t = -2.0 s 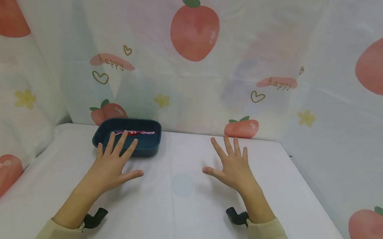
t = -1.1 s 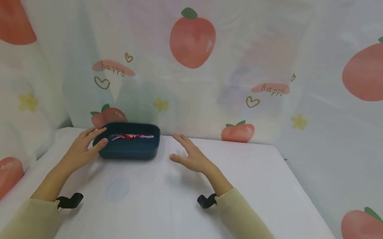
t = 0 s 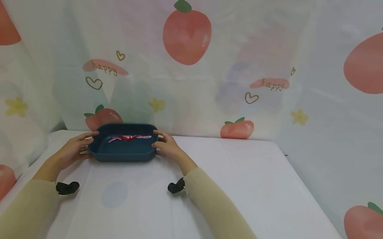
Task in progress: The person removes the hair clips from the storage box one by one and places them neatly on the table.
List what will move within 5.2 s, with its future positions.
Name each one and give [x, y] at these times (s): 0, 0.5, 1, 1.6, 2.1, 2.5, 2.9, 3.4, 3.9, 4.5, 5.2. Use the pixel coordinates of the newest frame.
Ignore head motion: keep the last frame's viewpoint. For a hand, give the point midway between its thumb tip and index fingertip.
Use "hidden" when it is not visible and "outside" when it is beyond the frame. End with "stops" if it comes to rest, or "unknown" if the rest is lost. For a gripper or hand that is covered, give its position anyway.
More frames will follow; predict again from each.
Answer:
dark teal storage box: [123, 142] [130, 146] [137, 151] [145, 154] [153, 157] [159, 160] [166, 163] [175, 169] [185, 178] stops
left hand: [104, 135] [110, 140] [116, 144] [124, 148] [132, 152] [137, 154] [143, 158] [152, 161] [159, 170] stops
right hand: [160, 137] [167, 141] [175, 146] [183, 150] [191, 153] [196, 157] [203, 160] [213, 168] [223, 172] [201, 170] [201, 172]

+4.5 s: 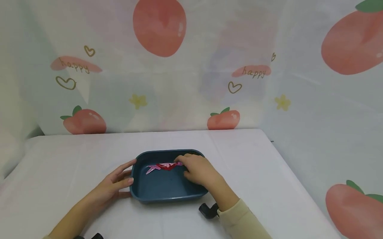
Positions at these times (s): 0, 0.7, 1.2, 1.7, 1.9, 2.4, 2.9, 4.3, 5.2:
pale pink hair clip: hidden hidden hidden hidden hidden [202, 153] [210, 151] [214, 164] [211, 165]
right hand: [187, 165] [187, 167] [186, 169] [187, 162] [192, 158] [204, 147] [213, 145] [217, 158] [202, 146]

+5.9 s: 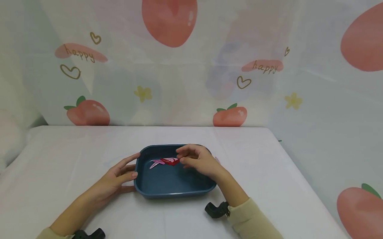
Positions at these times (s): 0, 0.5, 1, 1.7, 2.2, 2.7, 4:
red hair clip: [175, 163] [175, 163] [182, 171] [181, 171] [180, 157] [193, 148] [213, 139]
right hand: [185, 156] [182, 165] [184, 174] [187, 166] [188, 156] [198, 144] [219, 135]

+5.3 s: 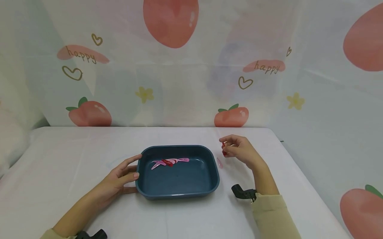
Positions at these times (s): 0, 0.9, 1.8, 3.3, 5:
red hair clip: [224, 148] [224, 155] [224, 161] stops
bright pink hair clip: [184, 160] [184, 160] [184, 160] [184, 160] [182, 174]
right hand: [229, 144] [228, 150] [229, 156] [192, 155] [187, 171]

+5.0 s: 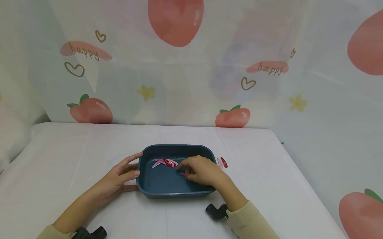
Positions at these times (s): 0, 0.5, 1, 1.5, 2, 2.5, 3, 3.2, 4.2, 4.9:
bright pink hair clip: [183, 173] [186, 162] [199, 149] [207, 144] [213, 141] [218, 141] [222, 140] [224, 141] [227, 146] [228, 154]
right hand: [188, 171] [191, 161] [204, 146] [213, 141] [218, 139] [224, 138] [228, 138] [229, 138] [232, 141] [232, 149]

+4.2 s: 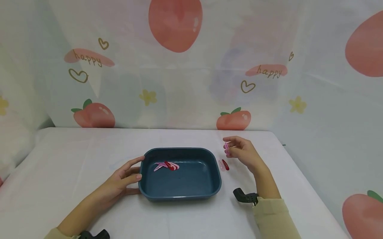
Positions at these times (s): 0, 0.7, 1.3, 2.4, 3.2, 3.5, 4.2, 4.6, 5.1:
bright pink hair clip: [227, 148] [229, 157] [230, 162] hidden [229, 163] stops
pale pink hair clip: [174, 165] [174, 165] [174, 165] [174, 165] hidden hidden [176, 173] [176, 168] [175, 160]
right hand: [233, 144] [233, 151] [233, 156] [209, 145] [179, 160] [178, 162] [180, 171] [182, 168] [180, 159]

